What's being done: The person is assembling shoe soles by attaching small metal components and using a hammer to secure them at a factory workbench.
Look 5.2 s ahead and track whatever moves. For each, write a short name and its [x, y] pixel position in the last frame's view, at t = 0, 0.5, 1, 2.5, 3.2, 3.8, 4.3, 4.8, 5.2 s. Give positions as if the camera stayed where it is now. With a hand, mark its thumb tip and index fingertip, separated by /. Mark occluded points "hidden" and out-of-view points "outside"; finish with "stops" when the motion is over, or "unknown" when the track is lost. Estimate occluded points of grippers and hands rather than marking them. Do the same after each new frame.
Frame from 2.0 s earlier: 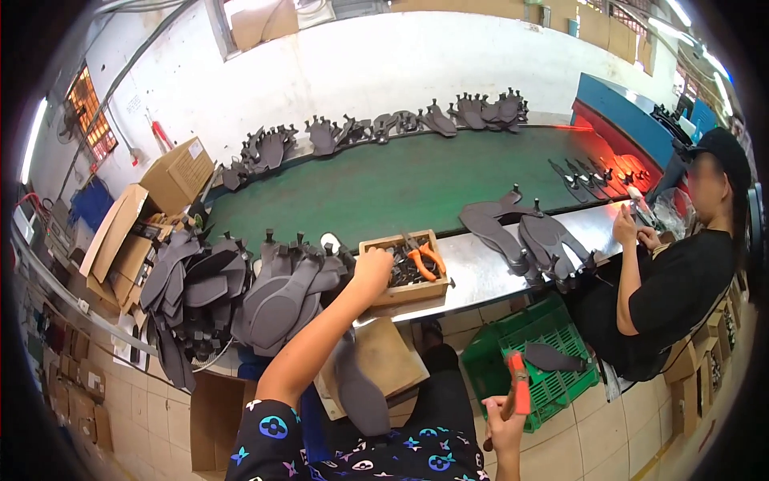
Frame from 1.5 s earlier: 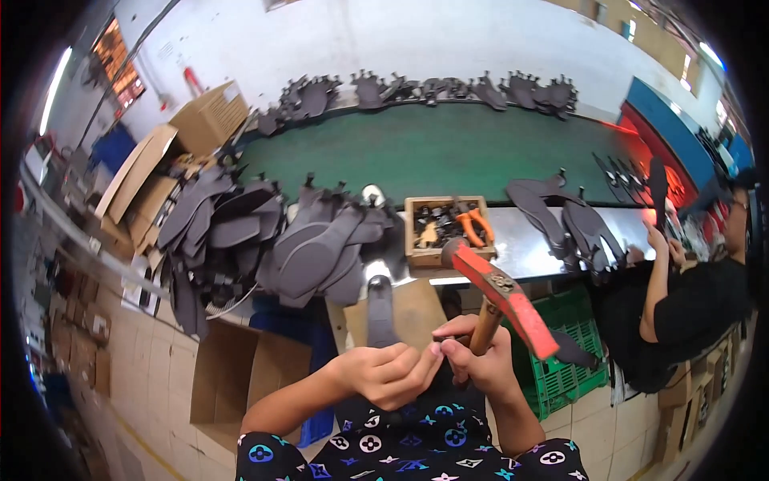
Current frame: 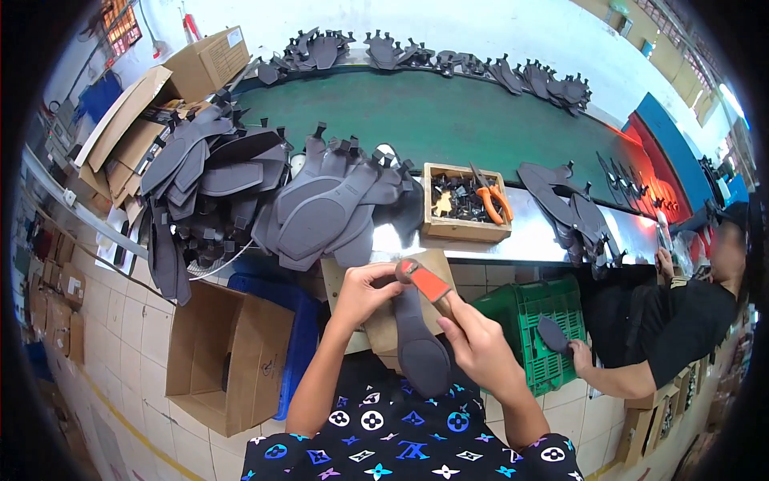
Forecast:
red-headed hammer with wooden handle: [433, 292] [521, 329] [420, 300] [468, 321] [468, 321] [515, 389] [529, 320] [557, 258] [543, 292]
dark gray heeled sole: [416, 337] [417, 337] [420, 427] [546, 179] stops
dark gray heeled sole: hidden hidden hidden [276, 186] [395, 261] [421, 321] [416, 314] stops
small black heel tip with metal pin: [404, 274] [407, 275] [424, 375] hidden hidden hidden hidden hidden hidden
small black heel tip with metal pin: hidden hidden hidden hidden hidden hidden hidden [469, 216] [471, 313]
left hand: [401, 289]/[404, 269] [409, 299]/[389, 246] [424, 395]/[426, 393] [261, 191]/[258, 174] [406, 220]/[395, 211] [413, 250]/[393, 214] [426, 194]/[428, 192] [468, 228]/[466, 220] [458, 320]/[486, 291]
right hand: [443, 329]/[446, 289] [470, 338]/[477, 299] [443, 325]/[437, 293] [578, 163]/[585, 169] [440, 282]/[497, 191] [493, 402]/[495, 412] [505, 318]/[500, 322] [515, 263]/[510, 245] [474, 318]/[472, 300]

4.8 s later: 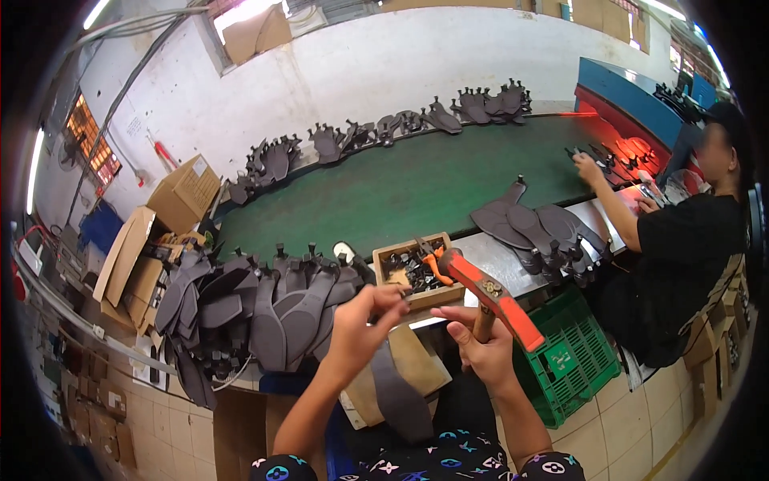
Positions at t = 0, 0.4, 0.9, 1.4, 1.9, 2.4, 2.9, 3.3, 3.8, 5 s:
red-headed hammer with wooden handle: [489, 307] [462, 352] [453, 354] [447, 360] [436, 323] [385, 333] [387, 359] [396, 354] [422, 362] [410, 378]
dark gray heeled sole: [396, 391] [396, 391] [396, 391] [396, 391] [396, 391] [413, 395] [414, 402] [412, 399] [409, 398] outside
small black heel tip with metal pin: [404, 293] [404, 383] [404, 400] [401, 409] [397, 357] [380, 351] [382, 349] [383, 348] [385, 346] [436, 456]
left hand: [401, 306]/[395, 301] [389, 392]/[389, 370] [389, 410]/[380, 378] [394, 415]/[349, 365] [370, 357]/[353, 339] [390, 352]/[385, 339] [388, 356]/[381, 340] [389, 354]/[388, 342] [395, 367]/[351, 327] [427, 469]/[454, 465]
right hand: [450, 325]/[445, 308] [405, 388]/[403, 373] [409, 402]/[403, 388] [406, 411]/[402, 397] [403, 359]/[401, 352] [395, 347]/[391, 337] [410, 354]/[389, 347] [415, 380]/[400, 351] [422, 381]/[409, 359] [433, 444]/[408, 457]

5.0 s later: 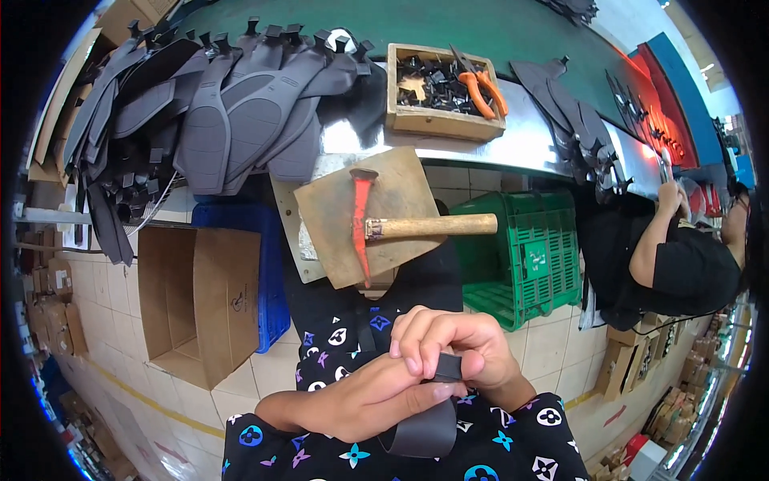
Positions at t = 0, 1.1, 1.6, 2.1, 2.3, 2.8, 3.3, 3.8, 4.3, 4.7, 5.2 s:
red-headed hammer with wooden handle: [402, 227] [402, 227] [402, 227] [402, 227] [402, 227] [402, 227] [402, 227] [402, 227] [402, 227] [432, 239] [500, 284]
dark gray heeled sole: [427, 418] [436, 415] [432, 436] [436, 405] [477, 325] [600, 113] [656, 140] hidden hidden hidden hidden
dark gray heeled sole: hidden hidden hidden hidden hidden hidden hidden [536, 99] [480, 301] [377, 262] [414, 260]
dark gray heeled sole: hidden hidden hidden hidden hidden [200, 85] [359, 58] [252, 86] [258, 84] stops
left hand: [446, 393]/[469, 383] [449, 371]/[462, 390] [453, 407]/[463, 408] [450, 355]/[457, 320] [458, 348]/[459, 294] [207, 95]/[205, 66] [355, 55]/[388, 28] [285, 138]/[296, 106] [371, 132]/[377, 53] [345, 210]/[343, 201] [422, 93]/[419, 80]
right hand: [481, 367]/[416, 370] [488, 334]/[419, 354] [497, 374]/[427, 391] [444, 351]/[425, 325] [516, 249]/[507, 231] [587, 136]/[595, 135] [494, 87]/[493, 56] [546, 122]/[564, 128] [461, 127]/[441, 106] [433, 257]/[458, 243] [491, 294]/[497, 297]

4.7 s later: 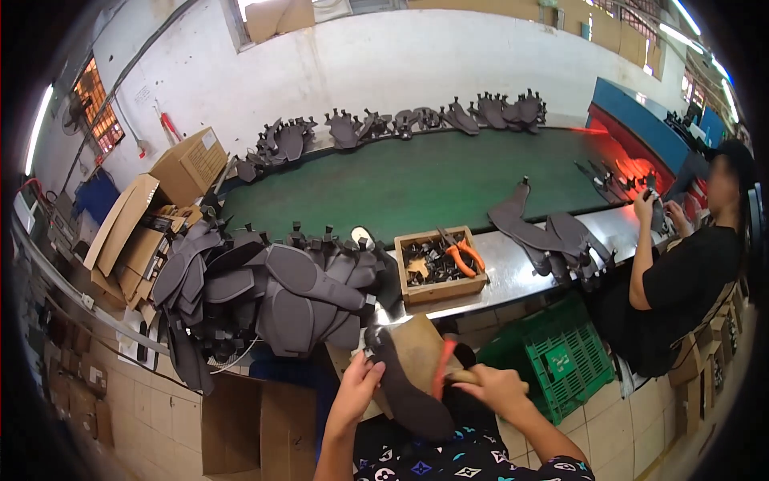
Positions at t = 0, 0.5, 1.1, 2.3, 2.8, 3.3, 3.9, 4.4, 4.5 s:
red-headed hammer with wooden handle: [454, 374] [514, 393] [529, 323] [389, 344] [392, 330] [391, 347] [453, 355] [428, 364] [438, 356]
dark gray heeled sole: [406, 391] [424, 383] [424, 383] [425, 401] [424, 398] [428, 402] [422, 397] [424, 408] [425, 401]
small black heel tip with metal pin: hidden hidden [460, 356] hidden [393, 344] [394, 344] [396, 343] [412, 374] [413, 377]
left hand: [384, 364]/[382, 358] [424, 268]/[420, 259] [453, 373]/[457, 379] [398, 352]/[390, 342] [400, 352]/[392, 337] [401, 354]/[395, 339] [397, 355]/[389, 332] [400, 368]/[390, 342] [397, 364]/[391, 342]
right hand: [458, 387]/[477, 372] [512, 402]/[519, 403] [496, 340]/[470, 331] [407, 352]/[401, 339] [404, 348]/[398, 334] [411, 352]/[405, 341] [441, 381]/[429, 352] [444, 382]/[437, 369] [447, 375]/[443, 366]

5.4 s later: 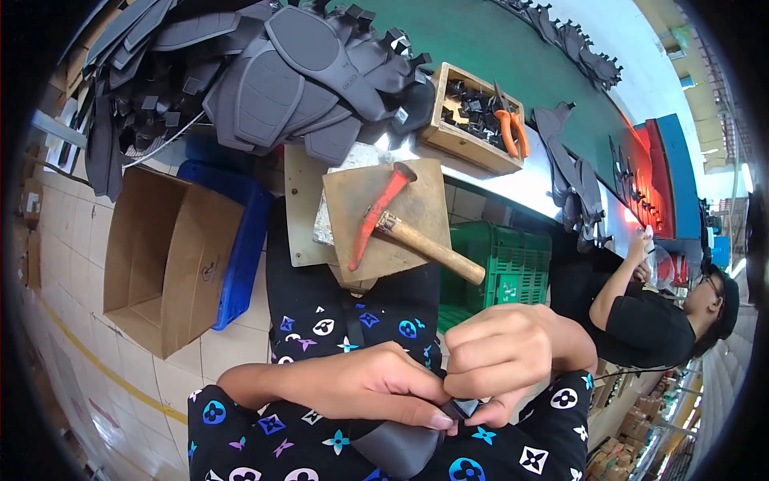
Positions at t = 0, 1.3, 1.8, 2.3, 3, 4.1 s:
red-headed hammer with wooden handle: [406, 234] [406, 234] [406, 234] [406, 234] [501, 311] [538, 257]
dark gray heeled sole: [402, 439] [550, 141] hidden hidden hidden hidden
dark gray heeled sole: hidden hidden [568, 147] [370, 200] [381, 242] [381, 242]
left hand: [441, 427]/[451, 423] [350, 77]/[369, 41] [383, 96]/[392, 47] [345, 183]/[364, 178] [429, 116]/[438, 112] [421, 219]/[416, 198]
right hand: [466, 422]/[449, 388] [564, 118]/[566, 131] [568, 134]/[575, 130] [415, 252]/[459, 200] [488, 306]/[480, 308] [472, 254]/[477, 230]

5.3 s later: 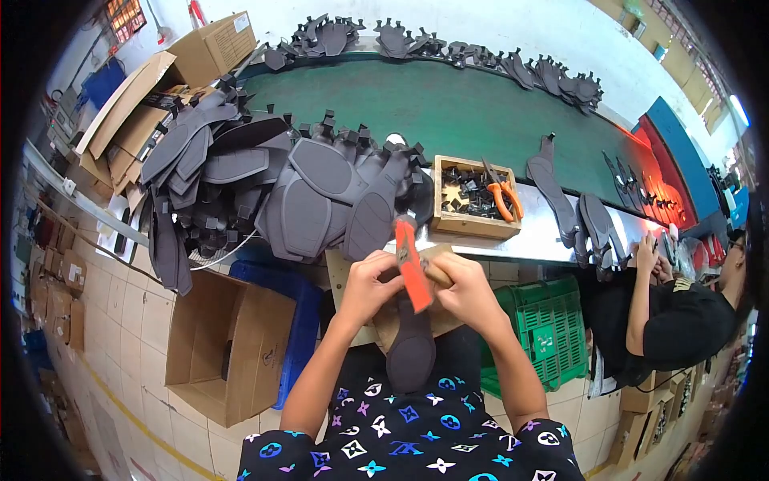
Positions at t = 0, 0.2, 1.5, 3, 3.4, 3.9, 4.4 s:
red-headed hammer with wooden handle: [418, 267] [466, 267] [416, 309] [425, 319] stops
dark gray heeled sole: [412, 337] [410, 335] [418, 436] [430, 472] [458, 392] [570, 199] [610, 225]
dark gray heeled sole: hidden hidden hidden hidden hidden [291, 172] [543, 177]
small black heel tip with metal pin: [418, 274] [412, 270] [434, 381] [447, 418] hidden hidden hidden
left hand: [408, 281]/[406, 263] [407, 282]/[410, 263] [432, 402]/[442, 396] [443, 437]/[448, 427] [441, 407]/[446, 345] [274, 172]/[273, 147] [427, 217]/[417, 153]
right hand: [429, 280]/[428, 261] [458, 304]/[457, 272] [441, 337]/[425, 310] [464, 426]/[425, 404] [491, 343]/[478, 328] [574, 237]/[591, 231] [538, 159]/[520, 154]

